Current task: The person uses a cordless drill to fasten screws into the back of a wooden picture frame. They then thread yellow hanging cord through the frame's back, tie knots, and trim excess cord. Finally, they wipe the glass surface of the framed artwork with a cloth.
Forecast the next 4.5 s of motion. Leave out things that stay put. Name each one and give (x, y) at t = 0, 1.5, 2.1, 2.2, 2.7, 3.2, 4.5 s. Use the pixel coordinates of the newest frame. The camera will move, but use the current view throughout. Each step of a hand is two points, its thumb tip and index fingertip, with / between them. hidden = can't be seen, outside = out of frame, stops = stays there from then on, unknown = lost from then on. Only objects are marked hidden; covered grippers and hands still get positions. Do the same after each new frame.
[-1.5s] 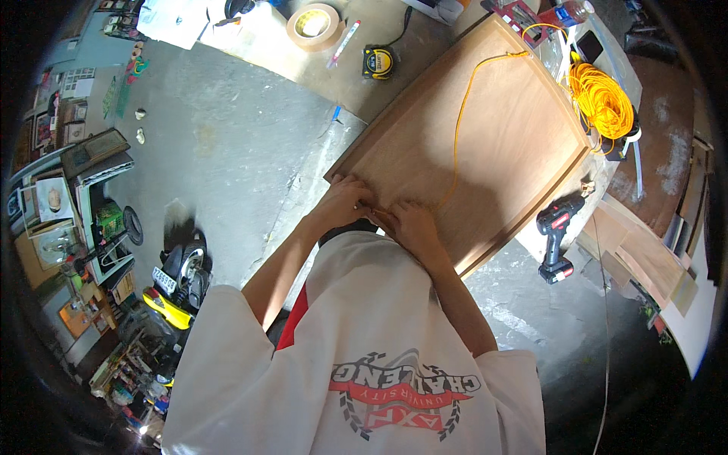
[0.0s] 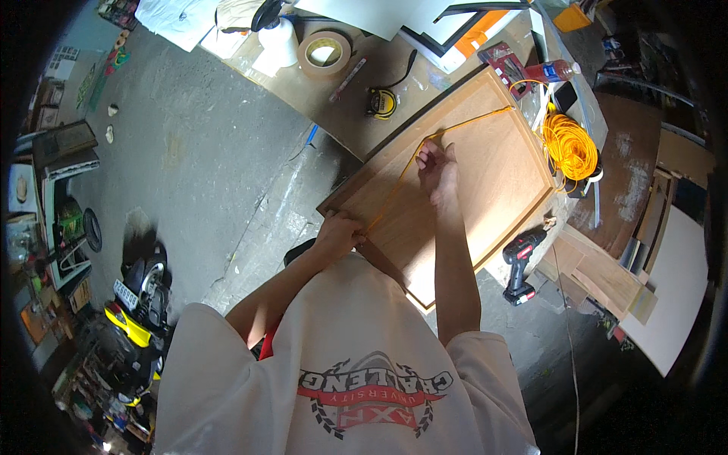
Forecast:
yellow hanging cord: (425, 141) (423, 149) (453, 176) (450, 177) (447, 169) (448, 176) (450, 177)
right hand: (453, 144)/(424, 140) (383, 244)/(384, 231) (361, 245)/(367, 236) (360, 245)/(368, 237) (359, 242)/(366, 236) (364, 239)/(367, 233) (369, 242)/(372, 232)

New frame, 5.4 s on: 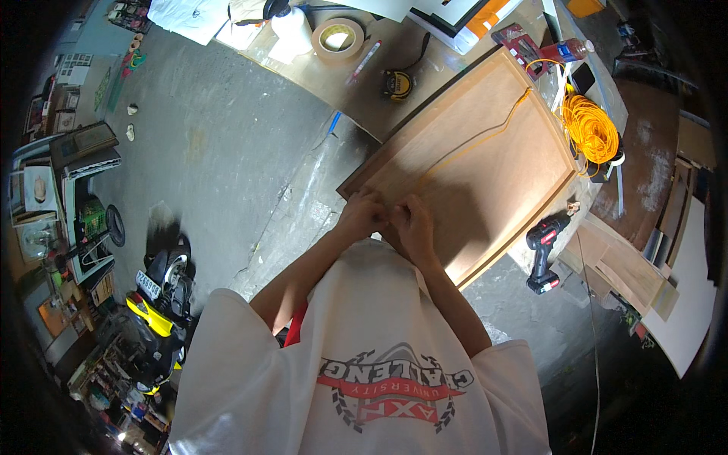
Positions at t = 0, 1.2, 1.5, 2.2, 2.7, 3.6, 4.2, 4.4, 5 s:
left hand: (387, 223)/(383, 218) (380, 214)/(382, 210) (384, 212)/(385, 208) (389, 216)/(388, 215) (389, 216)/(387, 213) (387, 215)/(385, 212) (390, 215)/(386, 214) (393, 216)/(393, 212) (396, 212)/(394, 207)
right hand: (399, 209)/(401, 210) (383, 226)/(385, 218) (393, 230)/(393, 223) (398, 219)/(398, 210) (393, 213)/(395, 208) (396, 208)/(396, 208) (396, 209)/(400, 206) (405, 212)/(407, 209) (408, 213)/(407, 205)

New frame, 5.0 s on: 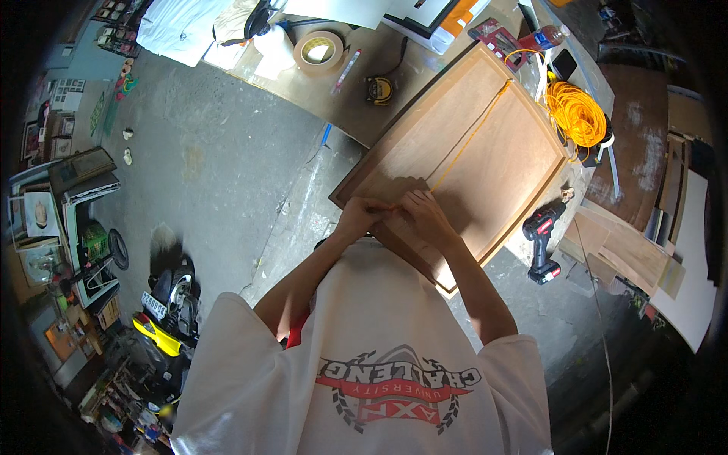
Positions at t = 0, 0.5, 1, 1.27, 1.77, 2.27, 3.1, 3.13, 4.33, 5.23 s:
yellow hanging cord: (460, 154) (452, 152) (452, 152) (452, 152) (452, 151) (451, 147) (432, 117) (432, 118) (411, 119) (439, 167)
left hand: (389, 214)/(387, 210) (391, 208)/(389, 206) (391, 206)/(386, 203) (390, 208)/(387, 205) (391, 207)/(389, 210) (390, 203)/(388, 203) (407, 137)/(396, 107) (408, 136)/(396, 106) (417, 123)/(401, 99) (388, 215)/(388, 209)
right hand: (401, 214)/(399, 207) (395, 204)/(392, 200) (394, 199)/(391, 197) (393, 201)/(392, 200) (393, 201)/(393, 200) (412, 191)/(407, 188) (574, 200)/(569, 201) (580, 195)/(576, 196) (587, 172)/(590, 173) (400, 224)/(401, 220)

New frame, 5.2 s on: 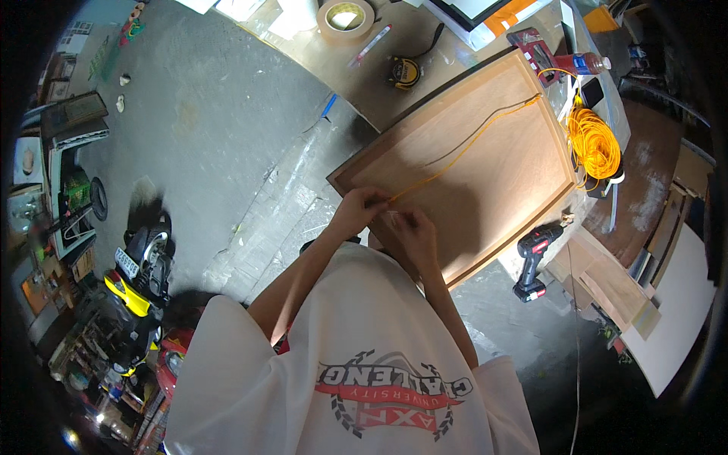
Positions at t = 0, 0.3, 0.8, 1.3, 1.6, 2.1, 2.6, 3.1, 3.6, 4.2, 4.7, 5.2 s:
yellow hanging cord: (449, 166) (447, 171) (447, 172) (459, 173) (462, 175) (462, 173) (461, 171) (459, 170) (460, 173) (454, 146) (454, 141) (450, 124)
left hand: (386, 207)/(386, 199) (389, 208)/(390, 201) (393, 214)/(393, 206) (399, 214)/(397, 210) (397, 209)/(395, 202) (404, 213)/(403, 205) (401, 212)/(401, 206) (399, 218)/(397, 212) (401, 211)/(399, 203) (387, 197)/(388, 194) (365, 182)/(358, 164) (495, 97)/(493, 87)
right hand: (398, 218)/(399, 213) (394, 207)/(397, 206) (393, 209)/(401, 210) (413, 213)/(408, 204) (416, 212)/(411, 207) (414, 209)/(410, 205) (412, 210)/(408, 206) (411, 207)/(408, 202) (412, 202)/(413, 200) (457, 174)/(458, 171) (602, 209)/(596, 210) (600, 189)/(595, 185)

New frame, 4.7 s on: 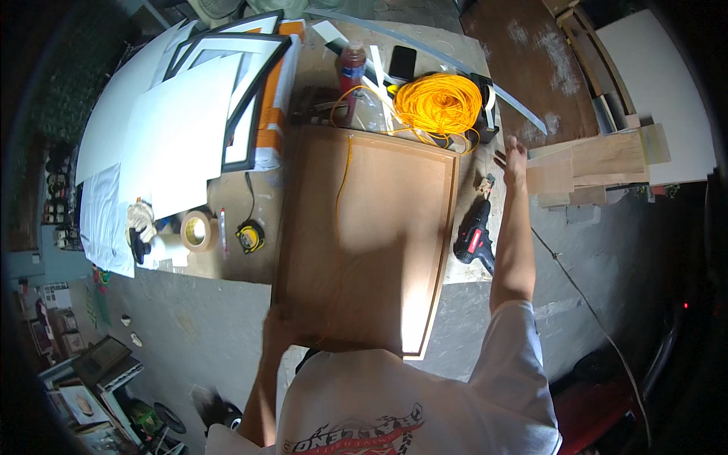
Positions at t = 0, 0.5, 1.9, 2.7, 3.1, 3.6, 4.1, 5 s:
yellow hanging cord: (339, 233) (327, 222) (319, 246) (316, 228) (325, 233) (329, 233) (311, 220) hidden
left hand: (301, 318)/(289, 309) (329, 175)/(322, 168) (323, 161)/(323, 150) (340, 157)/(339, 159) (337, 160)/(332, 162) (332, 158)/(337, 163) (310, 170)/(314, 166) (318, 154)/(318, 155)
right hand: (511, 136)/(510, 141) (494, 122)/(489, 122) (335, 153)/(342, 150) (342, 160)/(348, 149) (344, 158)/(349, 156) (336, 154)/(331, 156) (333, 163)/(334, 162) (323, 203)/(325, 195)

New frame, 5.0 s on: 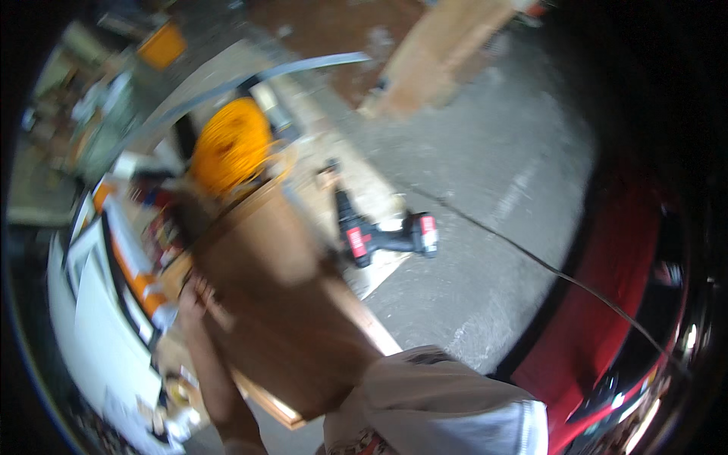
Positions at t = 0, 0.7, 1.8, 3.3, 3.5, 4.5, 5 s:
wooden picture frame with turtle artwork: (273, 301) (273, 301) (316, 332) outside outside (156, 430) (146, 418)
left hand: (195, 272)/(196, 272) (205, 268)/(215, 271) (313, 412)/(321, 405) outside outside (145, 451)/(151, 451) (132, 428)/(137, 429)
right hand: (228, 306)/(226, 296) (249, 350)/(248, 338) (263, 423)/(279, 328) outside outside (148, 415)/(148, 404) (150, 420)/(144, 409)

